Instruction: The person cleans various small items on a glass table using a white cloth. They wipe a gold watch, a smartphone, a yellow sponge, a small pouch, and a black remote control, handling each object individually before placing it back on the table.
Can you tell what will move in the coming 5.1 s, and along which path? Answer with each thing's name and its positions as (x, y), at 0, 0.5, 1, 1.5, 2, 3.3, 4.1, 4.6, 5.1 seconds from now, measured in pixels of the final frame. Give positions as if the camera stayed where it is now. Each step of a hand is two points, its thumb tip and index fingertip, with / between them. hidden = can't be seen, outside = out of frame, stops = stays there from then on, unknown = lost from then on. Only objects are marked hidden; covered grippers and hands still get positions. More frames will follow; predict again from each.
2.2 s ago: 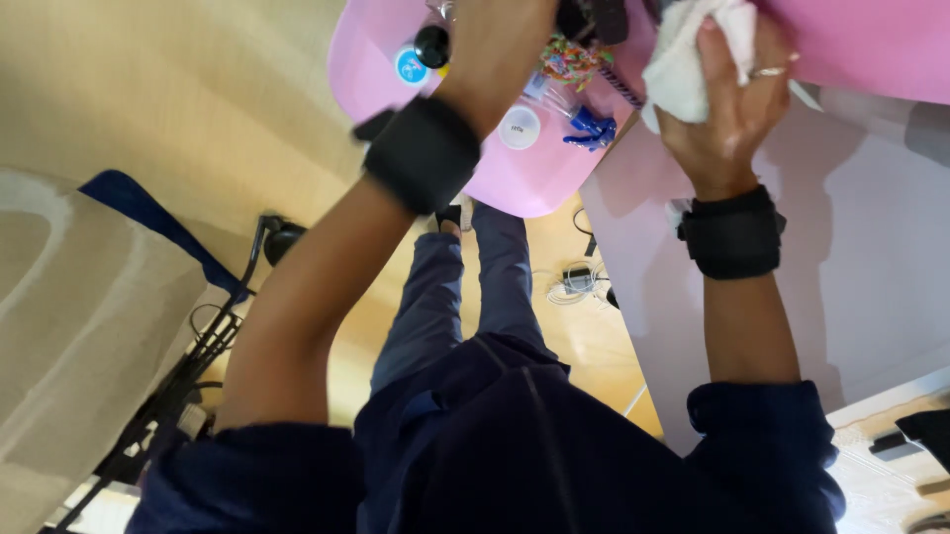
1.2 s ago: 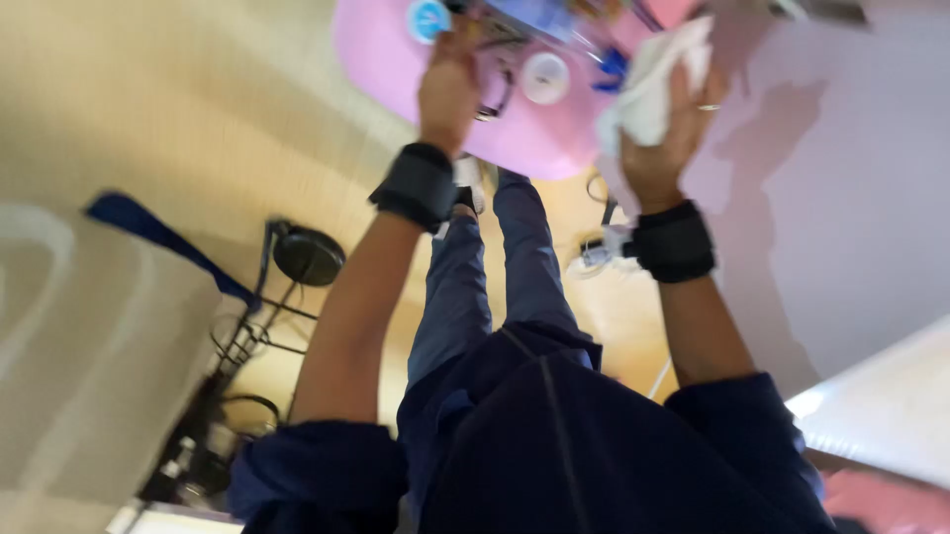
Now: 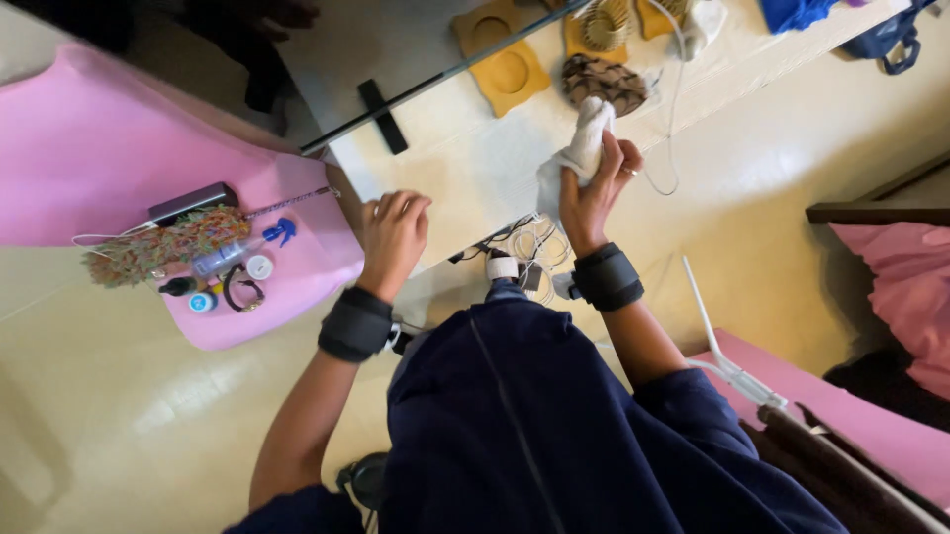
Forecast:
white cloth: (579, 151) (539, 155) (555, 173) (516, 184) (546, 194) (499, 171) (545, 155) (514, 158) (504, 217)
yellow square coaster: (509, 76) (509, 87) (482, 170) (480, 152) (482, 175) hidden (465, 162) (497, 191) (456, 178)
left hand: (423, 213)/(427, 205) (488, 147)/(497, 106) (466, 201)/(453, 162) (484, 225)/(448, 157) (494, 226)/(454, 155) (480, 230)/(443, 162) (452, 155)/(443, 153) (475, 174)/(481, 135) (390, 164)/(458, 136)
right hand: (565, 168)/(604, 131) (527, 202)/(543, 139) (569, 171)/(558, 151) (471, 216)/(464, 169) (511, 210)/(486, 190) (474, 211)/(478, 146) (568, 189)/(558, 152) (514, 122)/(520, 88) (529, 202)/(507, 180)

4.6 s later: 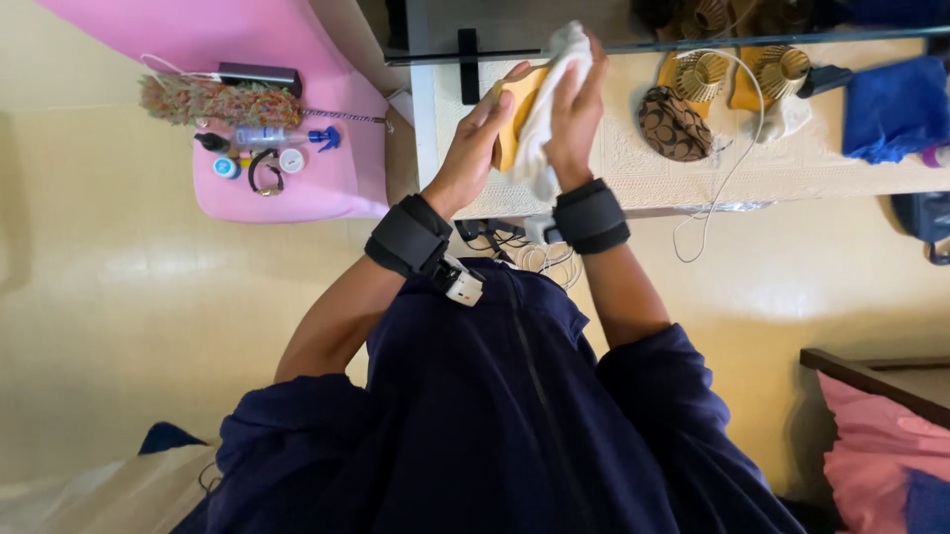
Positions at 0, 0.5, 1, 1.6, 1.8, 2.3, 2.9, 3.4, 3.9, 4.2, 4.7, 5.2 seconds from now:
white cloth: (549, 107) (515, 149) (499, 110) (520, 141) (503, 140) (522, 112) (512, 104) (496, 113) (468, 126) (466, 100) (506, 121) (478, 107)
yellow square coaster: (517, 116) (483, 93) (465, 125) (446, 159) (375, 179) (316, 192) (301, 161) (278, 161) stops
left hand: (501, 92)/(524, 67) (428, 58)/(502, 60) (445, 87)/(492, 75) (444, 151)/(464, 129) (382, 193)/(393, 173) (321, 208)/(320, 184) (324, 183)/(316, 158) (334, 132)/(336, 118) (443, 130)/(455, 108) (466, 94)/(468, 87) (511, 116)/(494, 95) (429, 85)/(418, 53)
right hand: (560, 69)/(577, 36) (542, 136)/(532, 116) (459, 138)/(455, 79) (518, 89)/(527, 57) (504, 118)/(518, 67) (487, 139)/(525, 103) (497, 156)/(514, 108) (502, 126)/(509, 100) (517, 107)/(506, 96) (475, 151)/(489, 97) (529, 95)/(541, 64) (533, 76)/(535, 73)

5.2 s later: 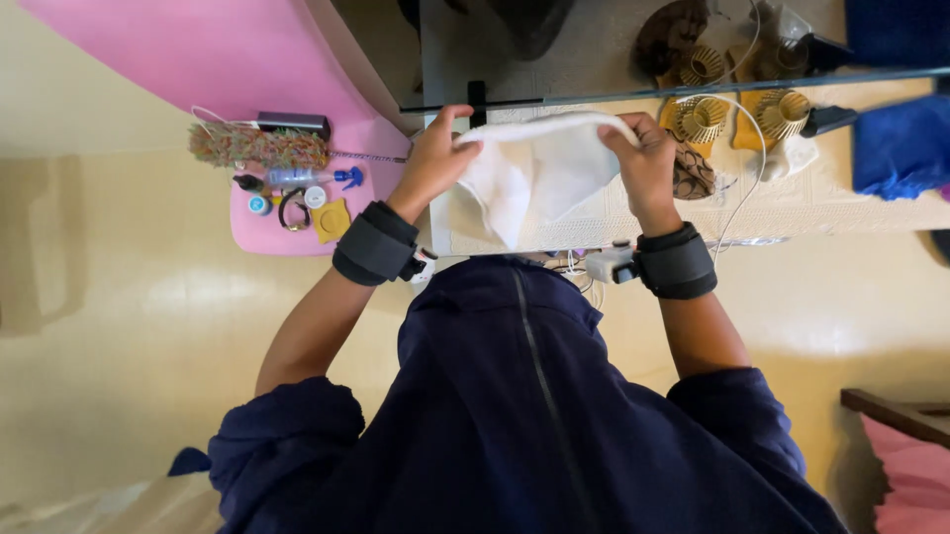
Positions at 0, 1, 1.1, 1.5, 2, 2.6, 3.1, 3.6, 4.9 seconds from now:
white cloth: (534, 166) (585, 160) (591, 161) (548, 135) (543, 126) (542, 124) (552, 155) (537, 201) (548, 210)
left hand: (486, 146)/(475, 116) (557, 157)/(556, 106) (561, 160)/(568, 132) (505, 109)/(543, 131) (515, 99)/(550, 98) (515, 99)/(547, 98) (535, 171)/(545, 149) (518, 220)/(520, 200) (546, 215)/(529, 203)
right hand: (592, 137)/(594, 133) (640, 120)/(638, 117) (648, 119)/(644, 114) (578, 194)/(581, 177) (594, 140)/(608, 118) (581, 154)/(588, 150) (578, 169)/(584, 129) (554, 230)/(569, 210) (560, 208)/(567, 200)

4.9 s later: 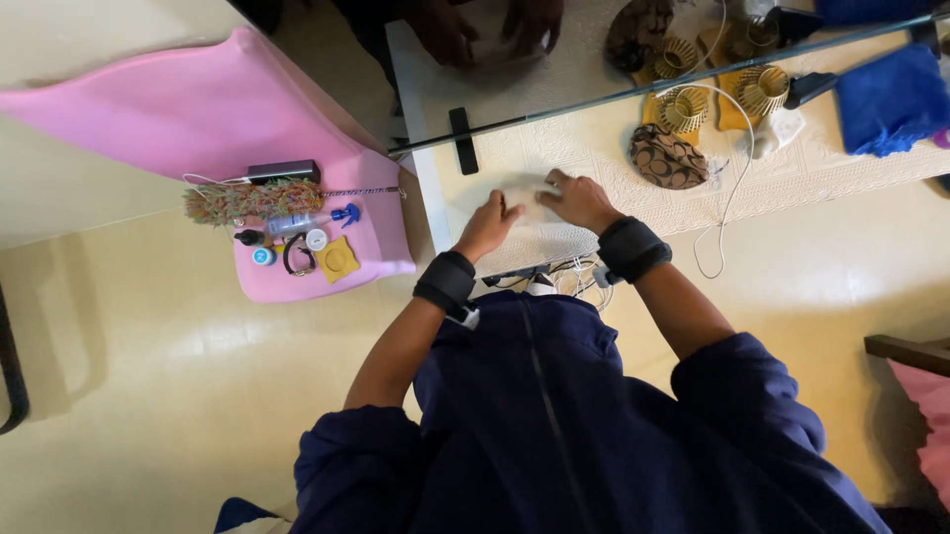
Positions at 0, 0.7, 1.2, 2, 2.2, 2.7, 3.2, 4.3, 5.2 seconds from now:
white cloth: (527, 208) (534, 187) (525, 183) (532, 182) (535, 211) (573, 227) (563, 220) (527, 95) (531, 167)
brown patterned pouch: (668, 156) (668, 156) (668, 156) (668, 156) (668, 156) (706, 131) (629, 148) (308, 138) (325, 240)
left hand: (526, 212)/(508, 202) (489, 177)/(495, 179) (503, 181)/(495, 175) (503, 192)/(494, 183) (508, 195)/(498, 190) (611, 152)/(628, 136) (565, 161)/(549, 144) (491, 148)/(462, 109) (469, 135)/(473, 88)
right hand: (538, 204)/(545, 194) (548, 240)/(546, 231) (545, 202)/(545, 179) (508, 230)/(503, 185) (522, 253)/(518, 209) (572, 247)/(570, 212) (571, 247)/(571, 218) (508, 116)/(525, 89) (503, 170)/(528, 141)

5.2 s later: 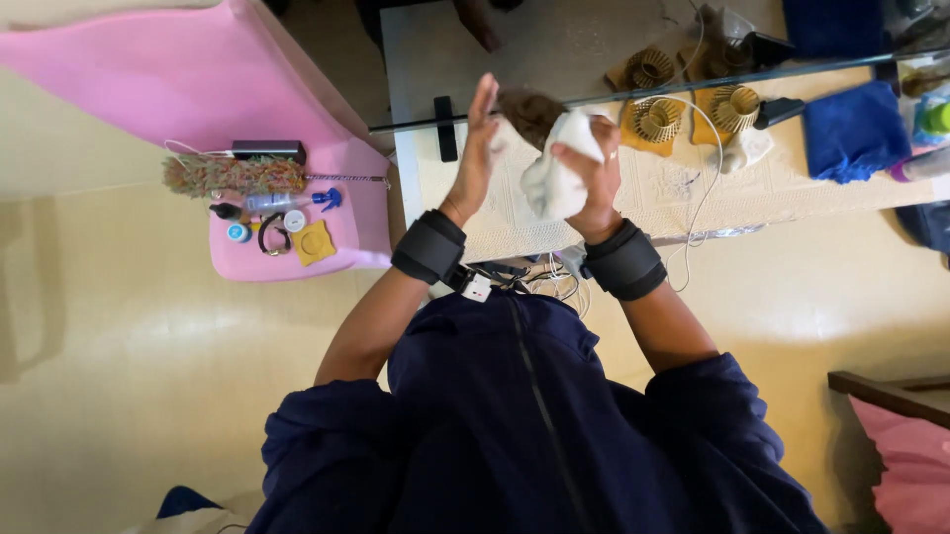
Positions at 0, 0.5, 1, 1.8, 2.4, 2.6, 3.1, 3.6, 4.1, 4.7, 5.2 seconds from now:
white cloth: (561, 166) (544, 189) (521, 207) (483, 178) (395, 178) (386, 227) (351, 246) (348, 229) (366, 171) (571, 160) (584, 157)
brown patterned pouch: (531, 114) (475, 169) (500, 180) (432, 203) (343, 260) (296, 292) (265, 183) (234, 148) stops
left hand: (501, 129)/(508, 84) (456, 89)/(467, 62) (466, 106)/(488, 112) (395, 125)/(428, 134) (321, 268)/(315, 251) (271, 300)/(268, 288) (225, 184)/(235, 179) (234, 152)/(244, 160) (246, 173)/(217, 156) (398, 171)/(399, 159) (483, 197)/(454, 169)
right hand: (531, 167)/(562, 139) (513, 208)/(518, 174) (506, 216)/(506, 198) (472, 192)/(489, 144) (388, 183)/(396, 151) (383, 229)/(384, 200) (359, 256)/(351, 222) (352, 248)/(352, 212) (367, 202)/(367, 153) (572, 189)/(554, 142) (574, 194)/(563, 145)

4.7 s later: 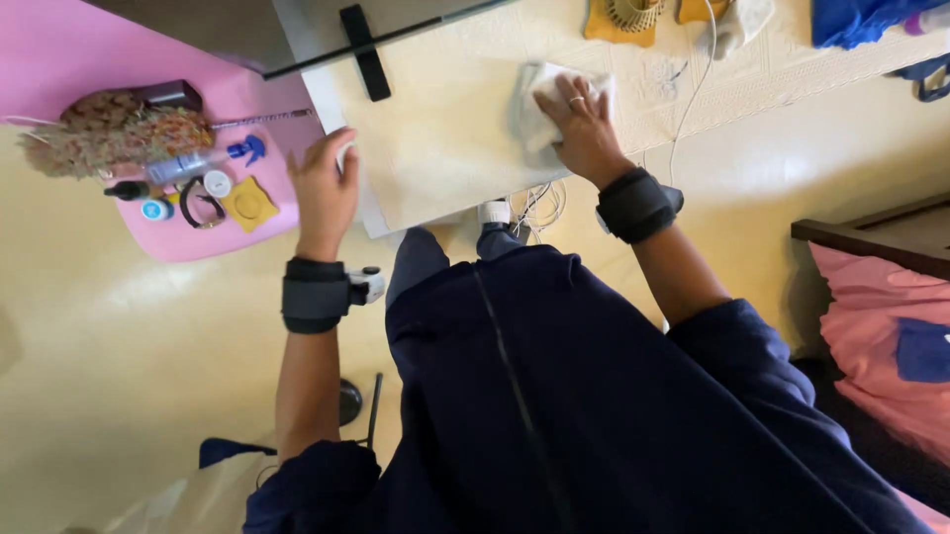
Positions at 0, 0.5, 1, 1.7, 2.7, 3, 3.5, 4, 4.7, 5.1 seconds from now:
white cloth: (557, 107) (567, 94) (577, 84) (576, 94) (724, 60) (896, 26) (676, 98) (636, 107) (688, 131) (722, 49)
gold wire candle holder: (631, 10) (631, 10) (631, 10) (631, 10) (631, 10) (619, 35) (600, 83) (577, 142) (624, 135) (642, 121)
left hand: (355, 154)/(352, 137) (457, 160)/(414, 126) (490, 181)/(445, 123) (495, 190)/(454, 131) (572, 115)/(548, 88) (650, 57)/(584, 17) (609, 93)/(597, 53) (545, 134)/(556, 103) (626, 80)/(668, 76) (620, 108)/(633, 109)
right hand: (558, 140)/(537, 86) (557, 139)/(542, 81) (558, 136)/(550, 73) (560, 145)/(553, 86) (724, 97)/(750, 44) (847, 65)/(933, 12) (652, 151)/(694, 64) (639, 99)/(635, 77) (672, 141)/(697, 87) (715, 51)/(748, 16)

